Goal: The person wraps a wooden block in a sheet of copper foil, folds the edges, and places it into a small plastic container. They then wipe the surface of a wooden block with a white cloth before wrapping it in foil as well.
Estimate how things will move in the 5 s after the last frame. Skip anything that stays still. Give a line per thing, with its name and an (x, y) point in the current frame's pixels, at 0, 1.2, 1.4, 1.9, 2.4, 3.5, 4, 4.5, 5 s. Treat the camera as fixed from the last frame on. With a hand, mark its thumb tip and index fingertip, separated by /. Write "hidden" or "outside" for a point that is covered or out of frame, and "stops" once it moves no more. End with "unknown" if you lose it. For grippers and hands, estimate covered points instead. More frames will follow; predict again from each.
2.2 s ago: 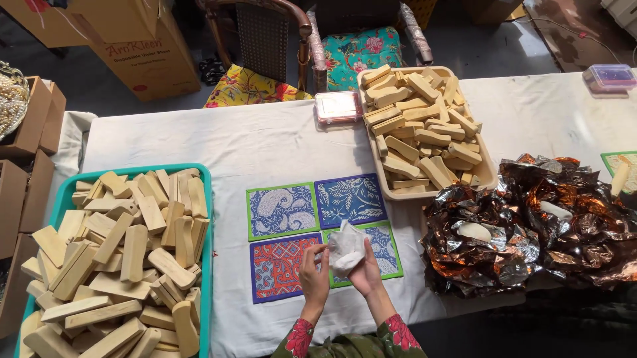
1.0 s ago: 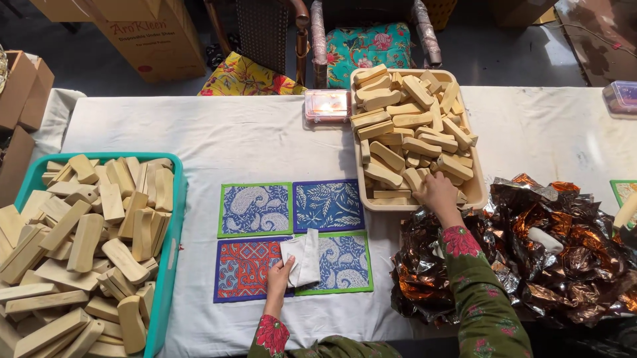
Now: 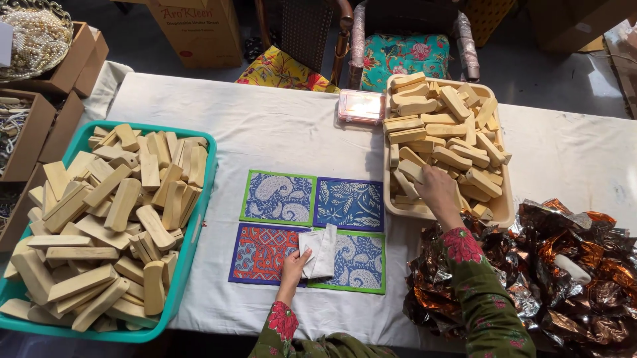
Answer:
white cloth: (318, 252) (320, 248) (304, 243) (261, 242) (339, 239) (373, 244) (365, 238) (325, 219) (307, 238)
pale wooden block: (413, 172) (386, 196) (332, 231) (295, 233) (298, 223) (322, 234) (316, 215) (325, 235) (313, 225)
pale wooden block: (405, 185) (373, 196) (318, 232) (270, 238) (253, 235) stops
left hand: (310, 250)/(314, 250) (310, 274)/(304, 257) (289, 255)/(288, 244) (250, 224)/(256, 221) (319, 273)/(323, 253) (316, 235)/(326, 216) (312, 215)/(309, 207) (310, 246)/(316, 245) (313, 248)/(279, 218)
right hand: (413, 187)/(423, 176) (382, 197)/(390, 189) (328, 235)/(337, 222) (311, 231)/(312, 225) (365, 236)/(358, 217) (397, 253)/(382, 235) (381, 240)/(373, 224) (342, 217)/(332, 218) (319, 229)/(316, 220)

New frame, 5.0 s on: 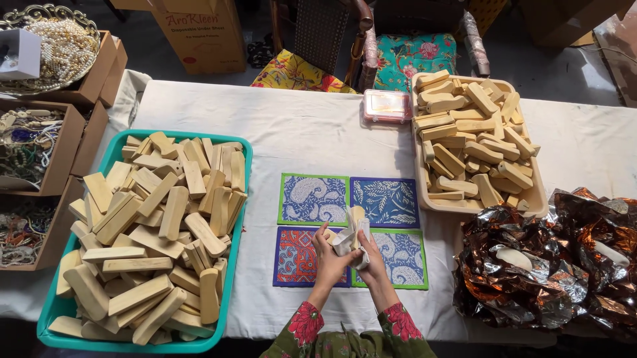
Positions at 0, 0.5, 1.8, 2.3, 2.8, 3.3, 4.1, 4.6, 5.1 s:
white cloth: (350, 242) (379, 227) (341, 239) (365, 235) (385, 230) (370, 226) (378, 229) (356, 238) (353, 242)
pale wooden block: (358, 228) (373, 250) (352, 229) (349, 241) (350, 229) (361, 251) (366, 250) (355, 229) (340, 230)
left hand: (361, 251)/(325, 223) (357, 256)/(359, 245) (351, 258)/(326, 222) (354, 251)/(343, 236) (343, 241)/(338, 232) (367, 260)/(363, 245) (354, 251)/(357, 248) (348, 255)/(331, 228) (344, 233)/(340, 216)
right hand: (363, 232)/(357, 223) (388, 224)/(382, 223) (353, 239)/(351, 229) (380, 232)/(367, 222) (406, 231)/(394, 216) (381, 222)/(369, 218) (382, 223)/(372, 222) (362, 230)/(354, 225) (356, 233)/(351, 231)

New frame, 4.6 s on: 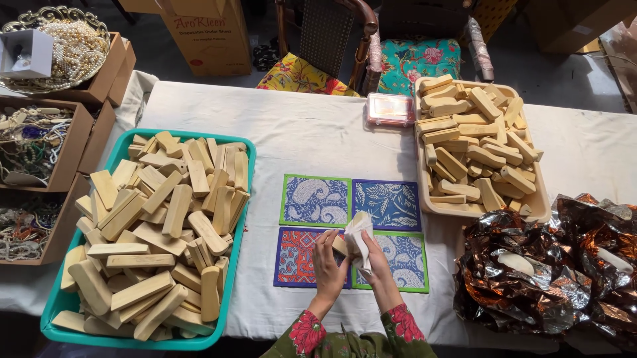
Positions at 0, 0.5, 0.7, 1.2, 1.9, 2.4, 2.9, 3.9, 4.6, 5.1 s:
white cloth: (359, 240) (357, 244) (374, 232) (364, 228) (375, 229) (359, 233) (399, 237) (380, 227) (368, 244) (365, 232)
pale wooden block: (358, 231) (343, 232) (363, 242) (360, 246) (371, 247) (352, 219) (323, 243) (334, 230) (348, 234) (360, 240)
left hand: (351, 257)/(335, 230) (347, 235)/(344, 218) (365, 250)/(364, 240) (365, 266)/(360, 240) (368, 268)/(370, 250) (345, 255)/(336, 227) (324, 256)/(314, 241) (329, 238)/(328, 228) (349, 246)/(338, 229) (359, 266)/(360, 244)
right hand: (366, 232)/(357, 227) (360, 235)/(354, 233) (381, 225)/(372, 223) (373, 229)/(359, 226) (380, 230)/(369, 227) (362, 233)/(363, 226) (420, 233)/(407, 224) (396, 231)/(386, 220) (367, 245)/(357, 240) (373, 228)/(357, 225)

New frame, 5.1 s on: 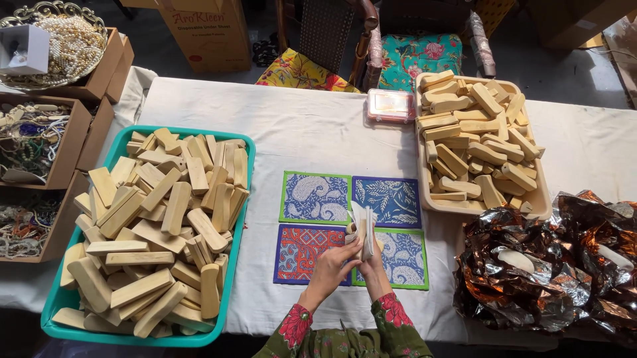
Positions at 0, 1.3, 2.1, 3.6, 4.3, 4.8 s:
white cloth: (364, 229) (352, 240) (369, 225) (350, 238) (358, 227) (346, 245)
pale wooden block: (360, 237) (350, 220) (366, 242) (334, 236) (357, 240) (331, 228)
left hand: (358, 263)/(360, 241) (349, 247)/(333, 219) (363, 264)/(357, 238) (345, 248)/(318, 210) (356, 261)/(326, 225) (347, 255)/(331, 223)
right hand: (373, 225)/(357, 222) (359, 234)/(350, 227) (376, 227)/(362, 221) (354, 236)/(346, 234) (367, 234)/(362, 222) (348, 243)/(342, 241)

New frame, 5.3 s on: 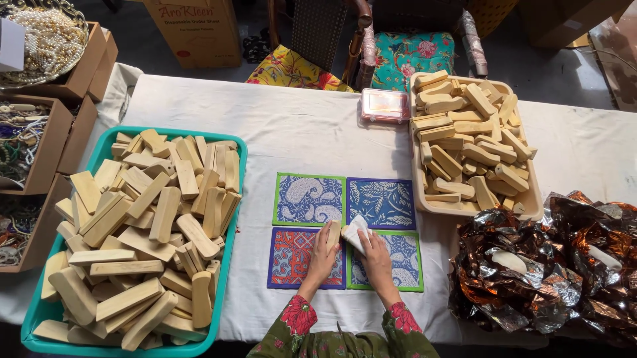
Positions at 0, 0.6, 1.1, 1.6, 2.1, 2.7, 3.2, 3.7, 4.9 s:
white cloth: (356, 234) (367, 236) (374, 226) (355, 239) (362, 244) (312, 230) (253, 249) stops
pale wooden block: (358, 239) (356, 243) (375, 242) (355, 227) (355, 230) (354, 231) (355, 232) (367, 234) (349, 237)
left hand: (337, 244)/(329, 220) (354, 250)/(346, 230) (369, 268)/(367, 253) (353, 248)/(337, 224) (337, 243)/(331, 233) (314, 244)/(308, 235) (285, 248)/(279, 240) (333, 250)/(326, 237) (342, 249)/(334, 234)
right hand: (357, 252)/(360, 229) (369, 236)/(364, 238) (387, 228)/(370, 223) (357, 239)/(358, 230) (367, 250)/(368, 241) (355, 240)/(342, 234) (352, 250)/(362, 235) (366, 247)/(377, 234) (350, 250)/(349, 242)

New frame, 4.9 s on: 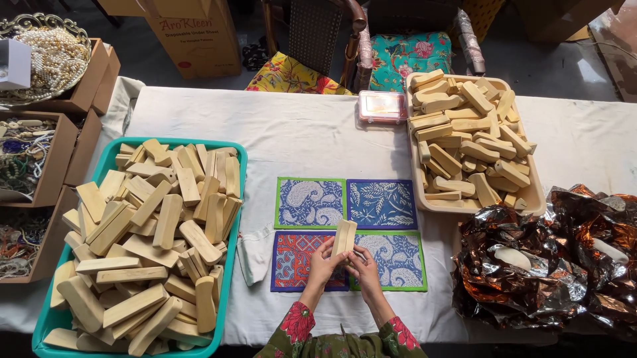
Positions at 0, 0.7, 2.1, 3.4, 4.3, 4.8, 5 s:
pale wooden block: (340, 240) (348, 244) (351, 241) (365, 247) stops
pale wooden block: (349, 240) (351, 240) (351, 238) (367, 244) stops
smooth white oval stone: (513, 258) (513, 258) (513, 258) (528, 258) (538, 262) stops
crinkled copper foil sheet: (512, 268) (512, 268) (512, 268) (512, 268) (532, 273) (516, 273) (532, 275)
left hand: (344, 252)/(335, 237) (341, 259)/(341, 231) (333, 251)/(341, 231) (500, 256)/(497, 253) (509, 254)/(501, 244) (489, 257)/(492, 247) (499, 244)/(491, 235)
right hand: (351, 253)/(350, 245) (361, 251)/(357, 226) (363, 249)/(361, 231) (521, 262)/(524, 252) (521, 269)/(530, 251) (523, 269)/(533, 252) (527, 268)/(536, 252)

